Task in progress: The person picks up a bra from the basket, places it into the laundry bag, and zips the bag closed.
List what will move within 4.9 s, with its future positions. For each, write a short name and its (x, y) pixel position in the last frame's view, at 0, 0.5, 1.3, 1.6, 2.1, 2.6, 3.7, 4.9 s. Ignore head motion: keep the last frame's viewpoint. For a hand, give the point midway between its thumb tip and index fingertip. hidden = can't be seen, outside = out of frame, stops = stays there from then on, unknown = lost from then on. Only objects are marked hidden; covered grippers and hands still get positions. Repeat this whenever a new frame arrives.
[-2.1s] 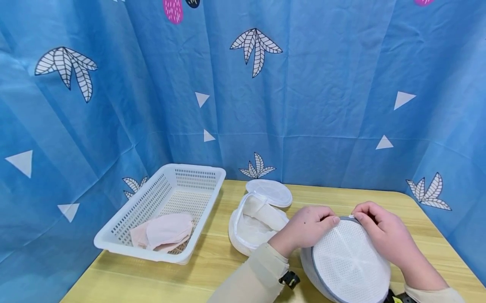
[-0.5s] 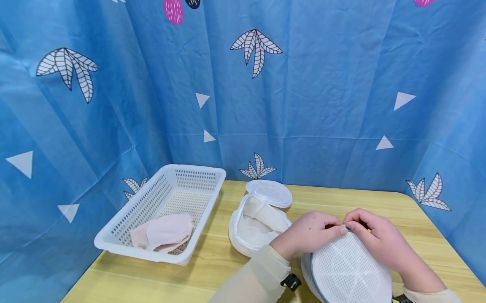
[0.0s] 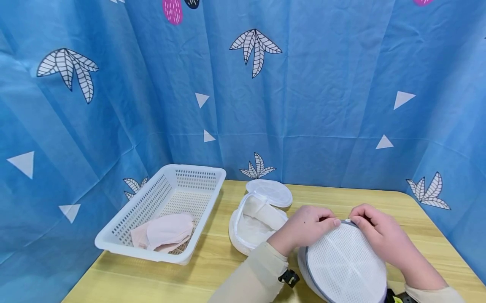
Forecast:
gray-trimmed mesh laundry bag: (344, 263) (346, 262) (348, 266) (347, 266) (346, 268) (346, 270) (341, 257) (334, 255)
left hand: (337, 227) (336, 225) (340, 230) (340, 231) (339, 236) (338, 237) (335, 217) (327, 218)
right hand: (350, 220) (353, 215) (347, 221) (346, 222) (342, 225) (341, 227) (344, 210) (332, 210)

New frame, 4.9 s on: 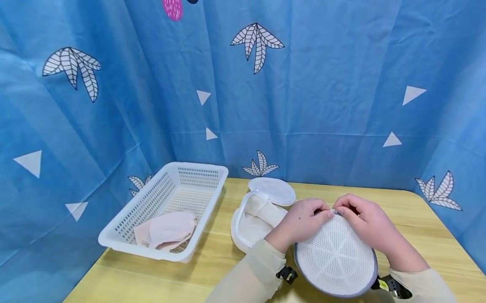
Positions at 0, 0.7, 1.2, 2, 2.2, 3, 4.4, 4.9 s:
gray-trimmed mesh laundry bag: (336, 255) (332, 249) (340, 244) (348, 231) (350, 219) (353, 221) (351, 224) (348, 225)
left hand: (329, 217) (323, 211) (320, 212) (313, 203) (313, 198) (323, 202) (325, 208) (313, 209)
right hand: (335, 209) (343, 207) (351, 199) (363, 199) (369, 194) (369, 194) (369, 194) (346, 194)

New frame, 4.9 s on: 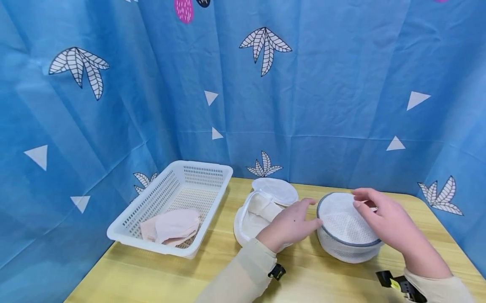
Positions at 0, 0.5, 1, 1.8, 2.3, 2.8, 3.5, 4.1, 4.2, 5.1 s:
white mesh laundry bag: (260, 219) (260, 219) (260, 219) (260, 219) (262, 220) (261, 220) (263, 221) (266, 230) (268, 232) (277, 228)
pale pink bra: (172, 227) (172, 227) (172, 227) (180, 227) (182, 228) (197, 206) (227, 164) (278, 198) (281, 203) (278, 219)
left hand: (318, 210) (280, 208) (204, 195) (170, 221) (170, 224) unknown
right hand: (350, 196) (308, 207) (287, 212) (279, 215) (277, 205) (279, 203) (279, 204) (284, 200) (286, 199) (294, 192)

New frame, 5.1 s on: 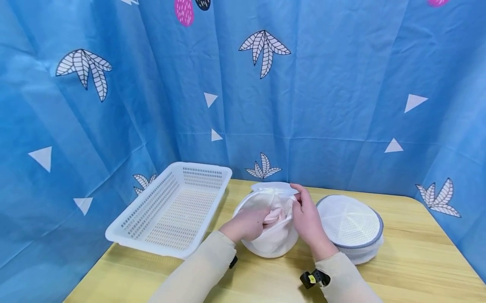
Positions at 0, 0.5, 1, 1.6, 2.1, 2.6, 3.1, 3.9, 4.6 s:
pale pink bra: (274, 217) (272, 218) (274, 221) (266, 227) stops
left hand: (264, 222) (258, 221) (265, 216) (251, 193) (257, 197) (259, 193) (256, 194) (254, 180) (260, 194)

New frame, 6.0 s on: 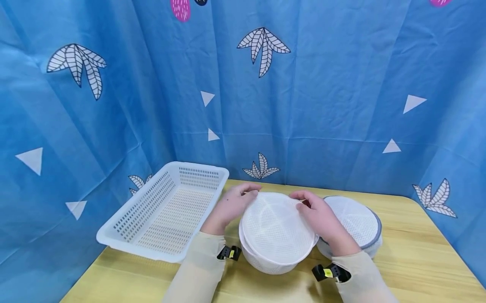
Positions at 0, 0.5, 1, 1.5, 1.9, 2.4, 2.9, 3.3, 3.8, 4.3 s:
white mesh laundry bag: (277, 232) (277, 236) (278, 241) (278, 243) (278, 242) (275, 226) (281, 236) (280, 244) (279, 245) (278, 231)
left hand: (257, 191) (269, 200) (270, 204) (274, 206) (272, 204) (259, 190) (268, 200) (271, 205) (271, 207) (263, 196)
right hand: (290, 200) (286, 200) (276, 206) (281, 208) (284, 206) (301, 193) (300, 194) (295, 198) (294, 201) (302, 195)

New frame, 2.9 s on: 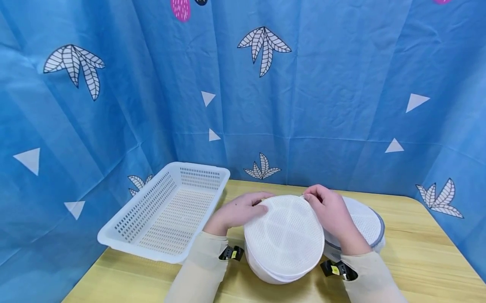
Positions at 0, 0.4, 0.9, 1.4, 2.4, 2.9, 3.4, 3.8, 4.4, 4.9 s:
white mesh laundry bag: (283, 239) (283, 246) (282, 248) (280, 233) (287, 253) (285, 256) (279, 238) (285, 242) (287, 255) (286, 257)
left hand: (270, 202) (273, 207) (273, 209) (264, 198) (283, 209) (282, 214) (271, 199) (271, 202) (281, 204) (286, 216)
right hand: (302, 195) (297, 200) (296, 203) (305, 196) (296, 203) (291, 207) (299, 202) (303, 198) (295, 205) (291, 208)

